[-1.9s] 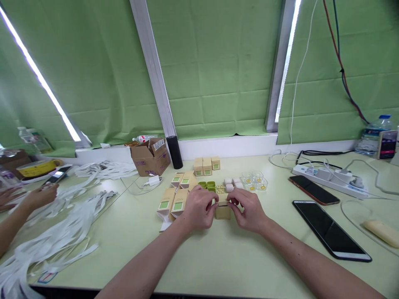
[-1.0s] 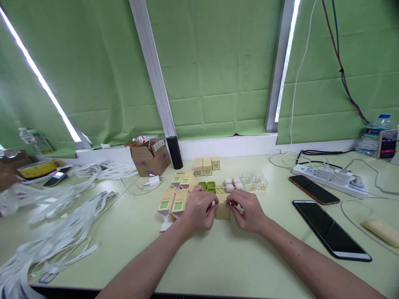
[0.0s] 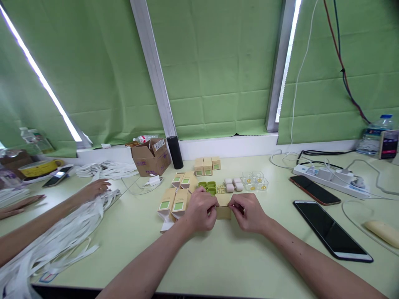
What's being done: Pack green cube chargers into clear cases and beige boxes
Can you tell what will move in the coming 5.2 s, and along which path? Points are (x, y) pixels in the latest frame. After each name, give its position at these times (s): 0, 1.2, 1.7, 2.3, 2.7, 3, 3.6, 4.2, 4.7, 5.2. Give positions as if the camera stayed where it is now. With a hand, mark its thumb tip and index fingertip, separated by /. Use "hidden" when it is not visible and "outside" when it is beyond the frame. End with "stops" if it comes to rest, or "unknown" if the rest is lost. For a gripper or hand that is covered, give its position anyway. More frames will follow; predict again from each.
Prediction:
small beige box with green label: (224, 207) (226, 208) (226, 204) (227, 202) (230, 203) (227, 189) (221, 167) (219, 168) (218, 165) (216, 164)
left hand: (213, 211)/(216, 212) (209, 201)/(216, 197) (211, 203)/(215, 207) (226, 209)/(228, 189) (228, 210)/(233, 194) (223, 194)/(231, 177) (218, 169)/(223, 157) (218, 174)/(222, 163) (229, 183)/(228, 176) (226, 182)/(225, 171)
right hand: (234, 209)/(233, 212) (238, 207)/(232, 198) (239, 199)/(232, 193) (241, 208)/(237, 204) (241, 208)/(235, 202) stops

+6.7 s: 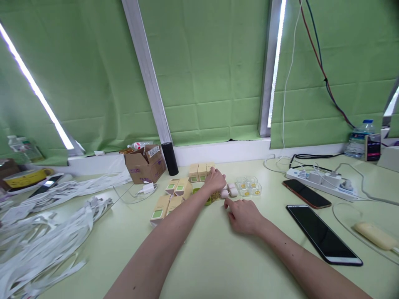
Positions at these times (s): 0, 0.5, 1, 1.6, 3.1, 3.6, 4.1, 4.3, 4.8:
green cube shell: (208, 201) (208, 201) (208, 201) (208, 201) (217, 203) (216, 200) (215, 203) (216, 206) (205, 191)
left hand: (225, 176)/(220, 174) (225, 175)/(222, 170) (195, 179)/(198, 180) (197, 207)/(201, 213) (208, 207)/(216, 198) (214, 201)/(211, 197) (206, 210)/(218, 194) (208, 213)/(223, 198) (208, 199)/(205, 184)
right hand: (233, 214)/(228, 208) (233, 215)/(228, 208) (233, 215)/(227, 209) (232, 214)/(228, 209) (220, 211)/(217, 194) (221, 208)/(217, 193) (218, 208)/(216, 200) (217, 209)/(216, 203) (225, 202)/(222, 203)

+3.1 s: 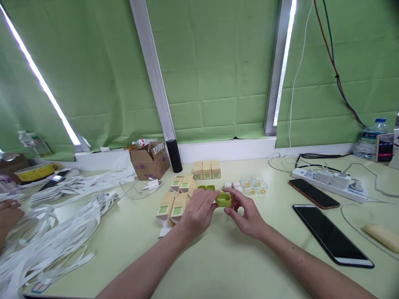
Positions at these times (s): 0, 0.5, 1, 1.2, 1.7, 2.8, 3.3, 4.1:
green cube shell: (223, 199) (222, 197) (222, 200) (222, 202) (211, 188) (208, 186) (208, 186) (219, 196)
left hand: (214, 204)/(223, 195) (220, 198)/(217, 193) (212, 206)/(225, 191) (214, 210)/(229, 194) (215, 195)/(210, 180) (207, 190)/(209, 185) (209, 192)/(209, 182) (222, 206)/(216, 190)
right hand: (226, 208)/(223, 191) (227, 205)/(223, 190) (224, 205)/(222, 197) (223, 206)/(222, 200) (231, 199)/(227, 200) (230, 207)/(223, 207) (227, 197)/(223, 197) (231, 196)/(230, 193)

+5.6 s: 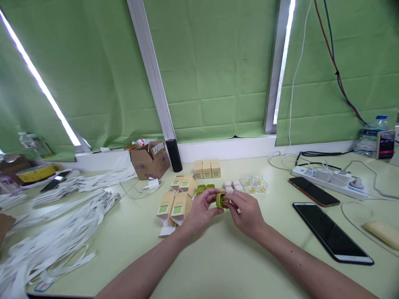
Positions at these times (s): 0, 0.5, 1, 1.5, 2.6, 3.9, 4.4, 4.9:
small yellow loop piece: (226, 199) (225, 203) (226, 204) hidden (218, 196) (217, 195) stops
left hand: (225, 212)/(222, 194) (225, 214)/(223, 195) (225, 215)/(224, 197) (219, 204)/(217, 188) (219, 198)/(217, 204) (217, 197)/(215, 201) (212, 193)/(212, 195) (218, 204)/(219, 189)
right hand: (228, 201)/(223, 202) (228, 202)/(223, 205) (227, 203)/(223, 206) (229, 203)/(225, 188) (228, 205)/(222, 193) (229, 204)/(223, 192) (230, 203)/(225, 191) (231, 204)/(224, 188)

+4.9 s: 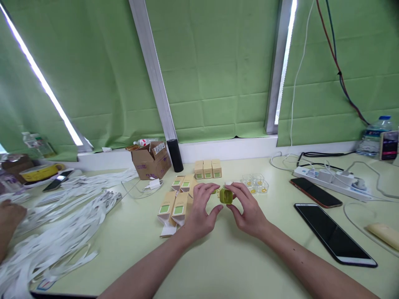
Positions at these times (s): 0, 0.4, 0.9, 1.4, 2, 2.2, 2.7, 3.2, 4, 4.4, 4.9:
small yellow loop piece: (218, 193) hidden hidden hidden hidden hidden hidden hidden (221, 189) (223, 191) (226, 194)
left hand: (220, 204)/(220, 189) (221, 205)/(222, 191) (220, 205)/(221, 191) (220, 205)/(221, 192) (220, 205)/(220, 191) (219, 204)/(219, 191) (219, 204)/(220, 191) (219, 204)/(219, 191) (219, 202)/(218, 189) (215, 193)/(214, 202) (217, 193)/(218, 206)
right hand: (232, 204)/(225, 188) (230, 206)/(226, 194) (230, 206)/(222, 200) (231, 205)/(220, 199) (232, 204)/(222, 200) (233, 205)/(220, 200) (231, 204)/(221, 200) (231, 203)/(220, 198) (229, 205)/(225, 191) (229, 204)/(221, 190) (228, 202)/(226, 188)

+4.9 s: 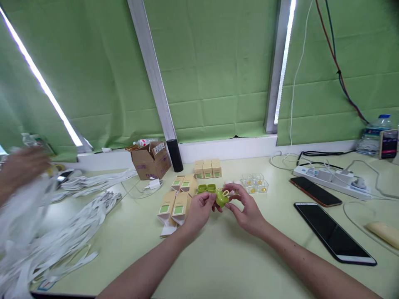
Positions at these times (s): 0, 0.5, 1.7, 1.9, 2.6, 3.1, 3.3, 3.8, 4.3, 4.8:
green cube shell: (221, 199) (224, 198) (212, 189) (212, 190) (212, 189) (211, 190) (212, 190) (215, 191) (216, 193) (219, 196)
small yellow loop piece: (226, 194) (224, 190) (219, 194) (219, 195) (219, 195) (218, 195) (219, 195) (217, 195) (214, 194) (212, 194)
white cube charger insert: hidden hidden (238, 189) (239, 187) (238, 184) (234, 186) (233, 189) (230, 193) (225, 194) (225, 197)
left hand: (217, 193)/(218, 206) (218, 196)/(214, 191) (209, 192)/(215, 185) (210, 193)/(215, 185) (208, 192)/(214, 184) (209, 192)/(213, 184) (208, 192)/(213, 184) (211, 190)/(215, 184) (214, 191)/(216, 187) (219, 195)/(219, 189)
right hand: (228, 202)/(225, 188) (231, 199)/(234, 180) (245, 191)/(237, 182) (245, 192)/(237, 187) (240, 187)/(238, 180) (239, 186)/(234, 183) (235, 192)/(233, 185) (228, 198)/(229, 189) (226, 196)/(226, 188) (224, 198)/(223, 189)

